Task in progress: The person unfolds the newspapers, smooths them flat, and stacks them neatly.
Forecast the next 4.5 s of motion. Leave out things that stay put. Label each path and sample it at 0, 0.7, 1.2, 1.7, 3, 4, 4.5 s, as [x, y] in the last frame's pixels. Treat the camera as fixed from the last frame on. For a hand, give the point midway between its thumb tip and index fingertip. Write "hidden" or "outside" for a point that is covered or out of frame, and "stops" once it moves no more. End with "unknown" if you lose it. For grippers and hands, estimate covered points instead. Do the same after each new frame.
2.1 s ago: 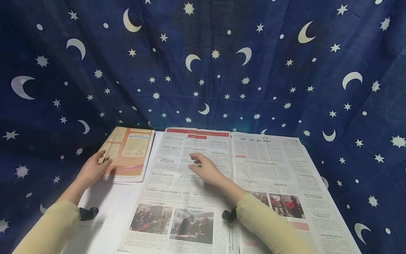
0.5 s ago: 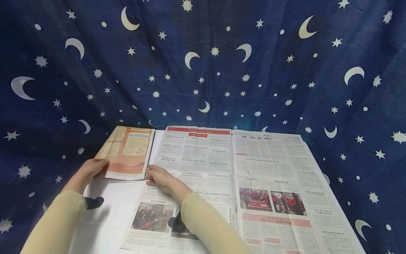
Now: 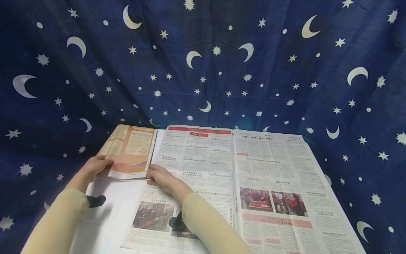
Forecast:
newspaper with orange back page: [129, 152] [138, 138] [163, 137] [188, 139] [228, 166] [227, 169] [227, 170]
left hand: [110, 161] [118, 148] [142, 146] [170, 153] [211, 183] [206, 185] [210, 180]
right hand: [147, 169] [152, 160] [176, 148] [205, 150] [246, 178] [247, 183] [249, 178]

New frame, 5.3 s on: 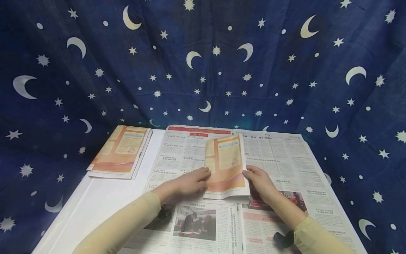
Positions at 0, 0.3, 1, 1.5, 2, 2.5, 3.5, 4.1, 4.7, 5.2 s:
newspaper with orange back page: [225, 167] [222, 164] [218, 161] [204, 160] [201, 164] [201, 166] [208, 169] [218, 174] [221, 177] [221, 178]
left hand: [210, 177] [212, 165] [210, 153] [198, 143] [181, 146] [169, 151] [170, 162] [179, 175] [178, 180] [177, 178]
right hand: [243, 170] [237, 163] [222, 159] [197, 160] [205, 165] [251, 158] [251, 167] [263, 172] stops

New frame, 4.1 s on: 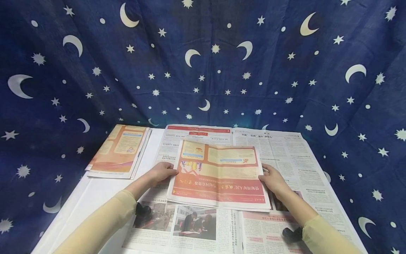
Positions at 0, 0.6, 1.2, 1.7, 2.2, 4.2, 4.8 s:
newspaper with orange back page: [218, 174] [221, 176] [220, 177] [220, 177] [220, 176] [221, 174] [220, 165]
left hand: [178, 174] [178, 180] [177, 178] [176, 175] [178, 169] [183, 145] [182, 144]
right hand: [263, 171] [265, 174] [264, 174] [267, 172] [266, 171] [257, 147] [260, 148]

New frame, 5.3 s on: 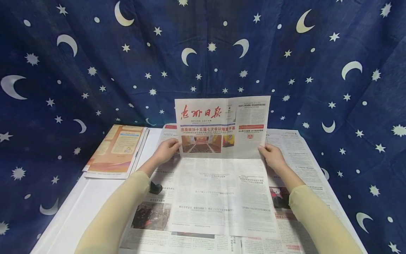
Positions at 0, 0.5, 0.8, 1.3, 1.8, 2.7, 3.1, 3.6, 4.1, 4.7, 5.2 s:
newspaper with orange back page: [222, 162] [228, 171] [231, 175] [236, 180] [240, 182] stops
left hand: [182, 145] [187, 148] [190, 151] [196, 156] [199, 158] [198, 157] [201, 155] [240, 178] [243, 186] stops
right hand: [261, 148] [265, 153] [269, 158] [277, 167] [281, 170] [281, 170] [282, 170] [282, 168] [285, 169] [282, 171] [279, 170]

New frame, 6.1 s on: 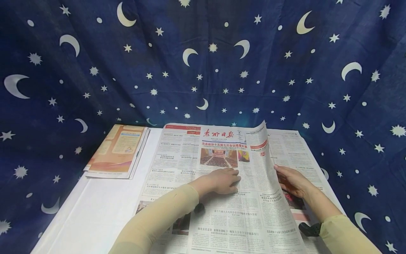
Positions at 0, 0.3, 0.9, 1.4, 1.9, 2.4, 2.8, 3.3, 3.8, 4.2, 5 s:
newspaper with orange back page: [240, 183] [240, 183] [240, 183] [240, 183] [237, 188] [237, 188] [237, 186] [244, 183] [242, 183] [233, 182] [224, 181]
right hand: [275, 167] [275, 167] [273, 168] [272, 172] [267, 169] [260, 169] [262, 169] [281, 170] [294, 171] [300, 174] [317, 174]

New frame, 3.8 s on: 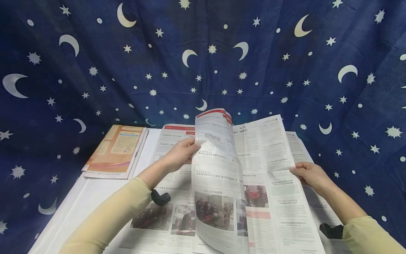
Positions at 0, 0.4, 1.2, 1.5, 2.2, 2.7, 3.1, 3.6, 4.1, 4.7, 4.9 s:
newspaper with orange back page: [241, 183] [231, 182] [223, 181] [227, 181] [230, 182] stops
left hand: [204, 144] [181, 140] [151, 146] [148, 150] [150, 166] stops
right hand: [292, 171] [297, 174] [314, 174] [318, 175] [323, 178] [325, 180] stops

